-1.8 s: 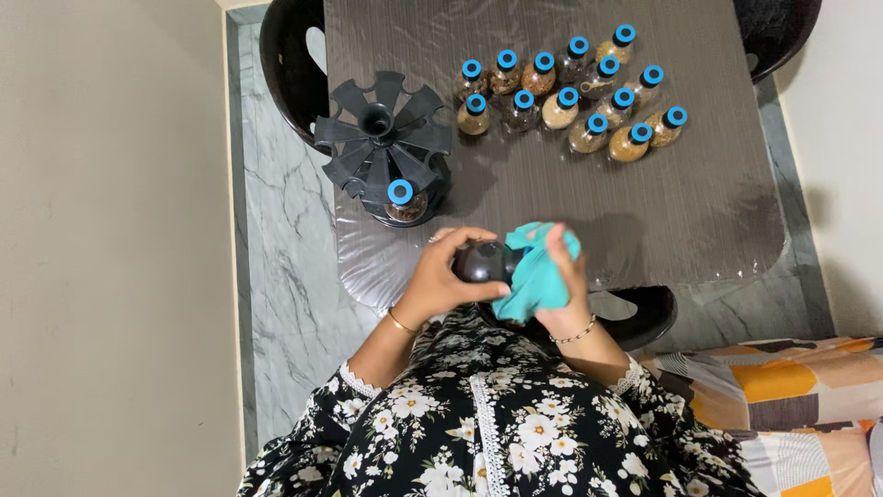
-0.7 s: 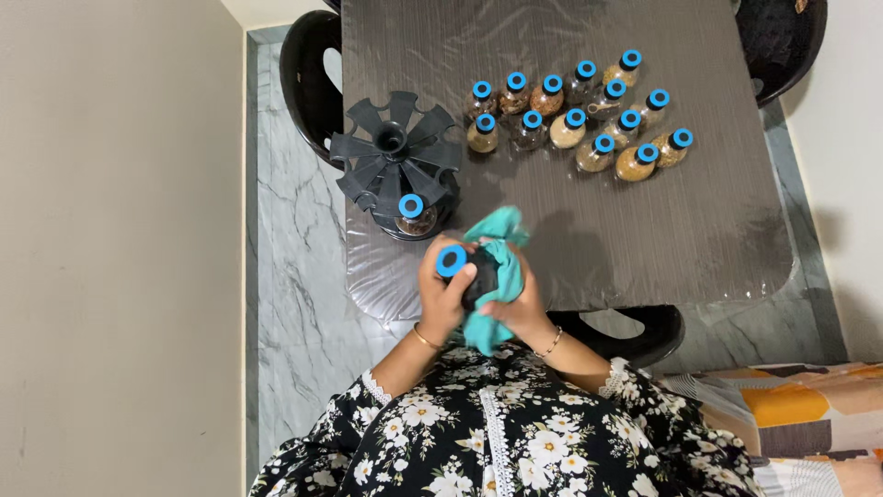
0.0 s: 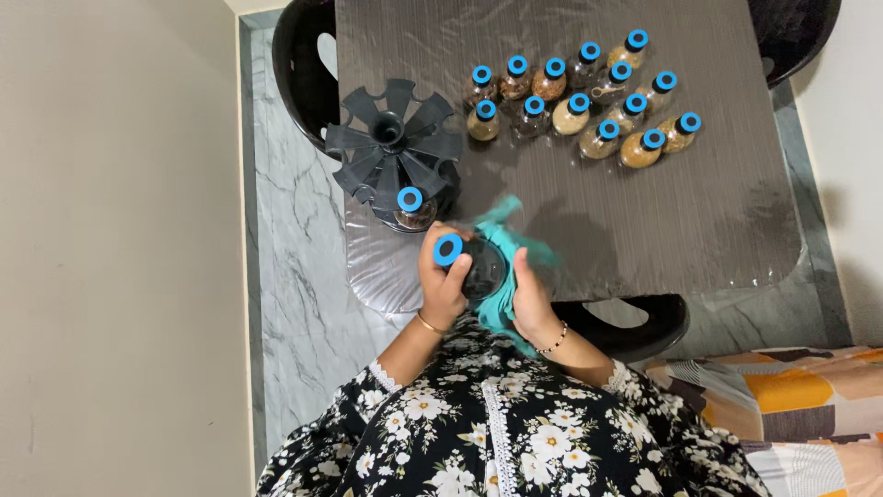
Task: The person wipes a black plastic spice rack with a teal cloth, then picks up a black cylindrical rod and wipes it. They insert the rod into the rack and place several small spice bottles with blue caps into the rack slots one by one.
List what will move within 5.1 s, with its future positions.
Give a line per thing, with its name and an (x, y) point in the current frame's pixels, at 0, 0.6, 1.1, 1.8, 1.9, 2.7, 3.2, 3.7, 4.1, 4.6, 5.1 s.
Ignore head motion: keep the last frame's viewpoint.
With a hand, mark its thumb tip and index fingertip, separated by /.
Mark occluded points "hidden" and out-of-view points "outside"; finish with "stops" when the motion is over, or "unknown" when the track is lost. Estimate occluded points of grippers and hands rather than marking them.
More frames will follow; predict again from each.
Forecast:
teal cloth: (505, 269) (508, 277) (491, 210) (495, 202) (500, 193) (536, 191) (549, 163) (526, 194) (524, 200) (530, 213) (492, 225)
black revolving spice rack: (393, 149) (393, 149) (396, 114) (409, 84) (401, 81) (399, 100) stops
blue-capped bottle of black spice: (472, 265) (484, 233) (478, 161) (448, 144) (435, 143) (425, 155) stops
blue-capped bottle of tan spice: (483, 123) (483, 123) (483, 123) (483, 123) (483, 123) (499, 186) (482, 211) (492, 246) (489, 261) (474, 242) (487, 264)
left hand: (463, 253)/(458, 238) (513, 236)/(487, 205) (493, 173)/(454, 112) (449, 160)/(439, 106) (435, 161)/(430, 106) (487, 219)/(478, 188) (484, 200)/(478, 182) (473, 223)/(476, 201) (460, 216)/(482, 205) (509, 250)/(475, 188) (506, 275)/(504, 231)
right hand: (529, 248)/(493, 243) (485, 265)/(491, 220) (479, 189)/(492, 177) (474, 188)/(482, 167) (486, 174)/(495, 160) (517, 161)/(517, 147) (506, 223)/(508, 184) (534, 236)/(535, 201) (526, 233)/(525, 203) (545, 206)/(527, 195) (505, 211)/(497, 205)

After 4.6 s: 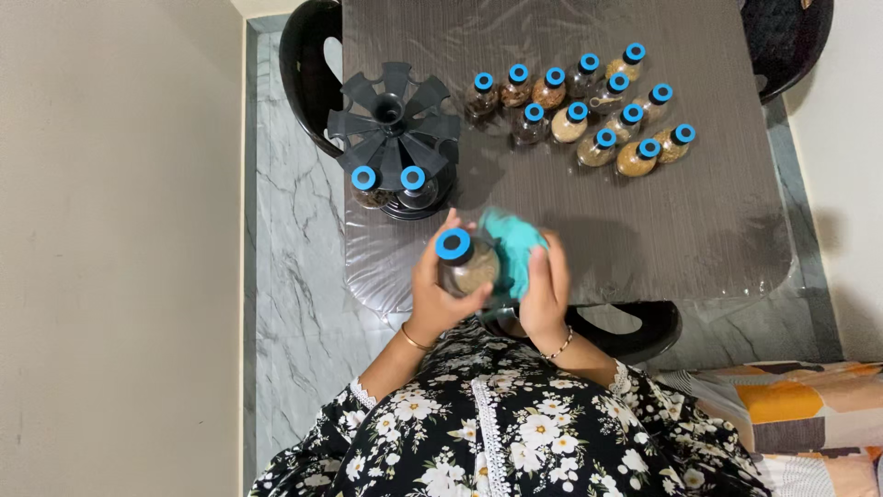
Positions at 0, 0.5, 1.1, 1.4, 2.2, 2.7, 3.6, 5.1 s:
teal cloth: (515, 250) (480, 258) (482, 317) (543, 244) (451, 204) (451, 204) (483, 207) (517, 233)
black revolving spice rack: (395, 134) (395, 134) (395, 134) (395, 134) (376, 96) (384, 97) (400, 80) (392, 95)
blue-capped bottle of tan spice: (465, 266) (477, 288) (451, 258) (459, 250) (452, 147) (450, 150) (433, 140) (419, 149)
blue-capped bottle of dark brown spice: (530, 127) (530, 127) (530, 127) (530, 127) (530, 127) (530, 127) (530, 127) (483, 243)
left hand: (494, 286)/(462, 224) (492, 307)/(490, 266) (484, 272)/(442, 237) (484, 263)/(463, 231) (461, 153)/(409, 99) (457, 146)/(419, 108) (438, 148)/(422, 113) (499, 279)/(480, 215)
right hand: (529, 245)/(513, 232) (492, 245)/(485, 238) (496, 265)/(491, 285) (482, 290)/(501, 223) (445, 176)/(455, 130) (443, 169)/(460, 130) (491, 194)/(495, 191) (509, 262)/(524, 231)

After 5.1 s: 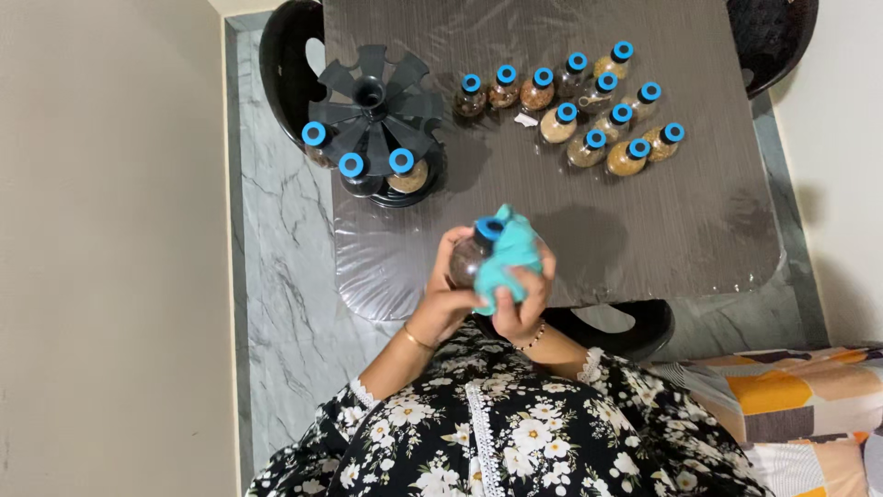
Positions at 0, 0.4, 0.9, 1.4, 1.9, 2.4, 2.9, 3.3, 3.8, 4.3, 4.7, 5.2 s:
teal cloth: (508, 260) (505, 233) (524, 268) (534, 293) (484, 327) (496, 310) (482, 272) (482, 272) (482, 272) (482, 272) (509, 239) (571, 195)
black revolving spice rack: (377, 117) (377, 117) (377, 117) (377, 117) (377, 117) (377, 117) (367, 110) (388, 120) (420, 156) (433, 150) (400, 121) (406, 121)
blue-capped bottle of dark brown spice: (475, 255) (494, 273) (478, 279) (486, 283) (467, 254) (473, 237) (518, 235) (509, 238) (465, 232) (456, 221) (425, 187) (417, 186)
left hand: (490, 300)/(470, 233) (511, 308)/(475, 250) (490, 303)/(474, 251) (504, 313)/(474, 257) (509, 297)/(442, 245) (505, 272)/(461, 213) (467, 159)/(431, 106) (420, 178)/(430, 121) (444, 257)/(460, 179) (459, 236)/(465, 177) (426, 203)/(427, 148) (449, 221)/(455, 174)
right hand: (500, 283)/(515, 251) (519, 234)/(486, 231) (516, 281)/(516, 248) (547, 225)/(518, 224) (501, 297)/(483, 289) (507, 305)/(507, 283) (499, 271)/(522, 220) (490, 268)/(518, 222) (458, 261)/(471, 213) (446, 239)/(453, 202) (499, 218)/(508, 205) (564, 157)/(587, 141)

